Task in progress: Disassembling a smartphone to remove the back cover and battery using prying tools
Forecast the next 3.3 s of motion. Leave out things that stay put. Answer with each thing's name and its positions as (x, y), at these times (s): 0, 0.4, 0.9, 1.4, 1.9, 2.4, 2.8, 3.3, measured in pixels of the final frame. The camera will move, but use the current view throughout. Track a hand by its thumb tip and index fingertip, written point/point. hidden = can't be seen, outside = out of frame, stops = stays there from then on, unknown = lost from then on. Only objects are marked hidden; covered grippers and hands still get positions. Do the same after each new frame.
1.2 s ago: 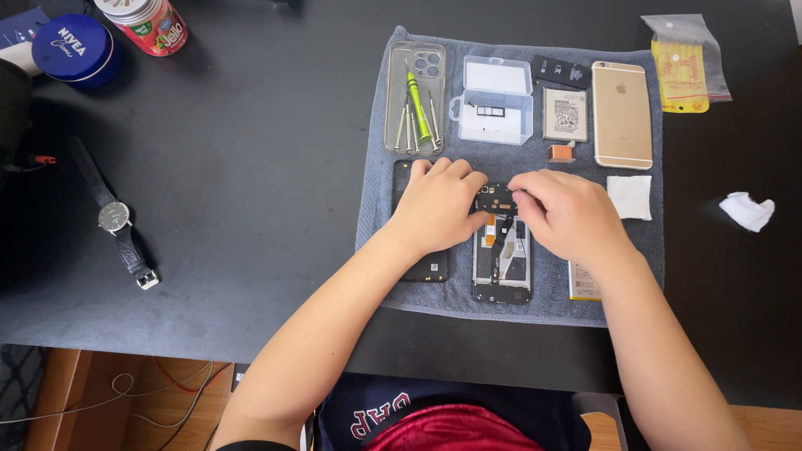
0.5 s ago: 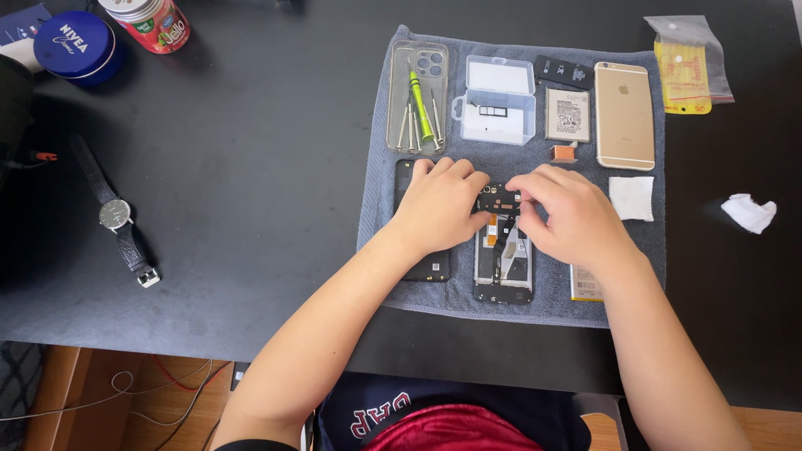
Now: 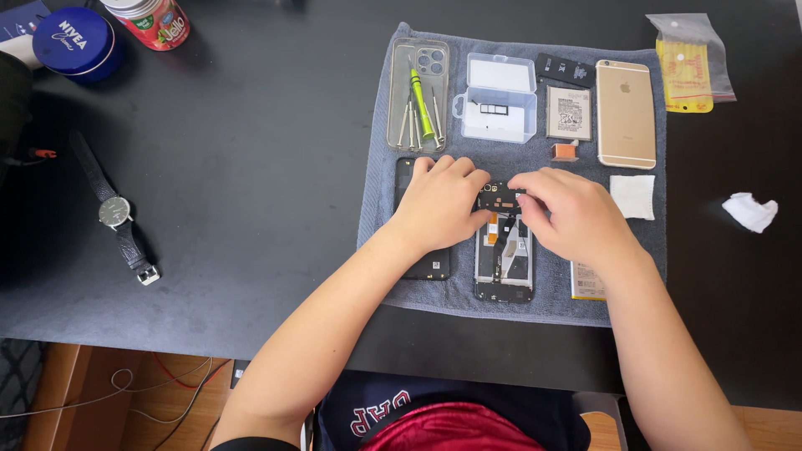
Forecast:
thin metal pry tool: hidden hidden hidden hidden (538, 195) (525, 166) (518, 169) (516, 171)
right hand: (525, 195)/(510, 186) (528, 202)/(509, 190) (526, 197)/(512, 189) (526, 201)/(514, 188) (536, 198)/(521, 188) (535, 157)/(522, 140) (529, 161)/(511, 145) (525, 163)/(506, 151)

